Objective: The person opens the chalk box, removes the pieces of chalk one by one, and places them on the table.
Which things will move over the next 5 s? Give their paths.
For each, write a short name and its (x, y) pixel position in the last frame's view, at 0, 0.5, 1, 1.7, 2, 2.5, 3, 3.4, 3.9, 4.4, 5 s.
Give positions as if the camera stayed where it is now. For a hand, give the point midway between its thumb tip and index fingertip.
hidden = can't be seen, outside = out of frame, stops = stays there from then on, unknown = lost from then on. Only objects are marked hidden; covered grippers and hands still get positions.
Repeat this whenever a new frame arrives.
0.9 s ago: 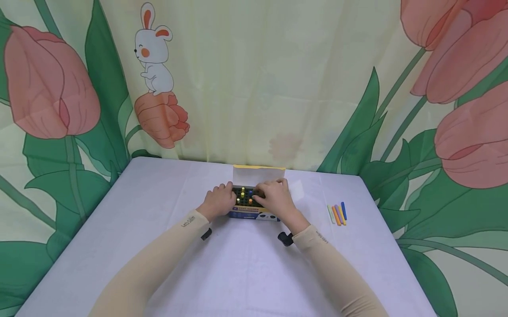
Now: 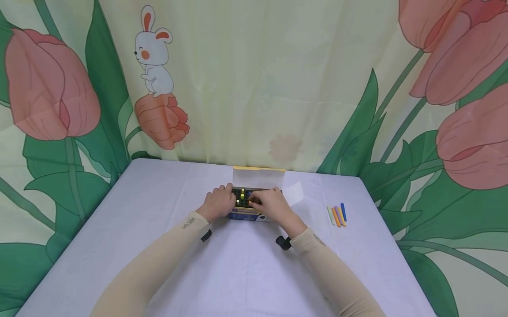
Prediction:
orange chalk stick: (250, 203) (251, 204) (250, 203) (250, 200) (251, 199) (252, 197) (256, 193) (264, 190) (274, 189) (285, 189) (296, 192)
right hand: (251, 204) (251, 204) (252, 202) (252, 195) (253, 194) (255, 191) (259, 186) (266, 181) (271, 176) (283, 176) (294, 177)

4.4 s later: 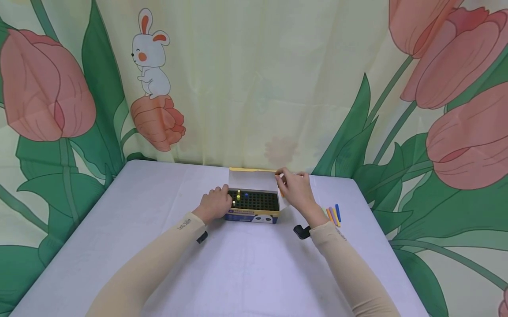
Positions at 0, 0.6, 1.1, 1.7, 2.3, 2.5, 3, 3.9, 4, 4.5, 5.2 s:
orange chalk stick: (281, 189) (292, 192) (301, 195) (309, 200) (314, 204) (317, 208) (321, 214) stops
right hand: (279, 176) (289, 178) (299, 181) (308, 187) (314, 195) (316, 199) (321, 203) (324, 206) (324, 205) (314, 188) (283, 175)

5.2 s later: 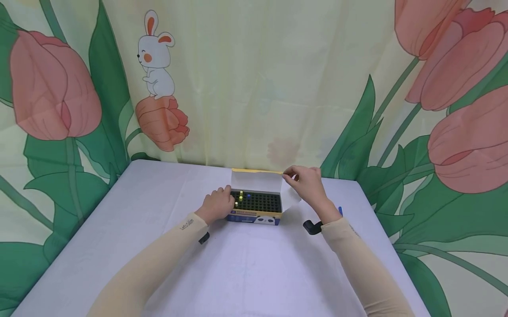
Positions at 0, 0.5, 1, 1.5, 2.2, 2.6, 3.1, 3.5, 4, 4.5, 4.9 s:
blue chalk stick: (249, 196) (249, 196) (249, 196) (249, 196) (249, 196) (250, 195) (250, 194) (251, 193) (252, 189) (260, 185) (267, 186)
right hand: (286, 176) (265, 184) (252, 195) (251, 198) (250, 197) (250, 197) (251, 194) (251, 190) (255, 181) (263, 176) (269, 174)

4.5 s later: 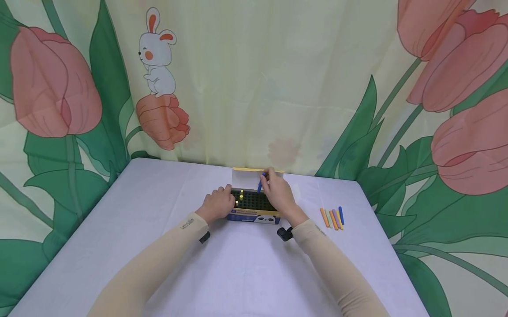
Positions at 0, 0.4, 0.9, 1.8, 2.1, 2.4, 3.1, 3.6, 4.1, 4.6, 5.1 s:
blue chalk stick: (260, 185) (268, 185) (278, 187) hidden hidden hidden hidden hidden (323, 209) (324, 217) (323, 219)
right hand: (264, 176) (270, 174) (279, 175) (295, 180) (300, 182) (303, 182) (317, 194) (323, 205) (325, 210) stops

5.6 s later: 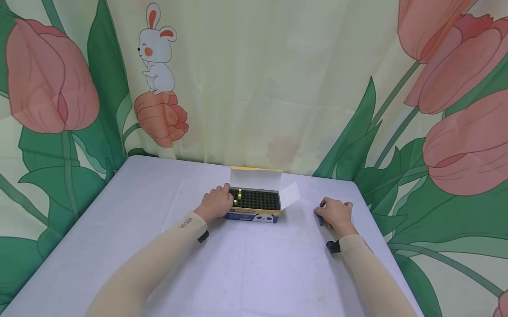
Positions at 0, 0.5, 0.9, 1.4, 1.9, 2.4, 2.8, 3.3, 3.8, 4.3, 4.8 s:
right hand: (322, 211) (317, 193) (307, 180) (288, 172) (268, 176) (250, 187) (240, 199) (236, 203) (236, 202) (237, 198) (239, 192)

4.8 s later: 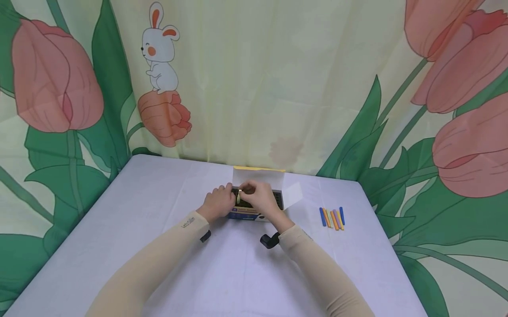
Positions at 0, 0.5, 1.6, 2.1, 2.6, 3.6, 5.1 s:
pale yellow chalk stick: (239, 197) (246, 190) (292, 181) (309, 182) (311, 195) (319, 215) (323, 217)
right hand: (241, 192) (250, 182) (297, 168) (312, 170) (314, 183) (320, 205) (267, 183)

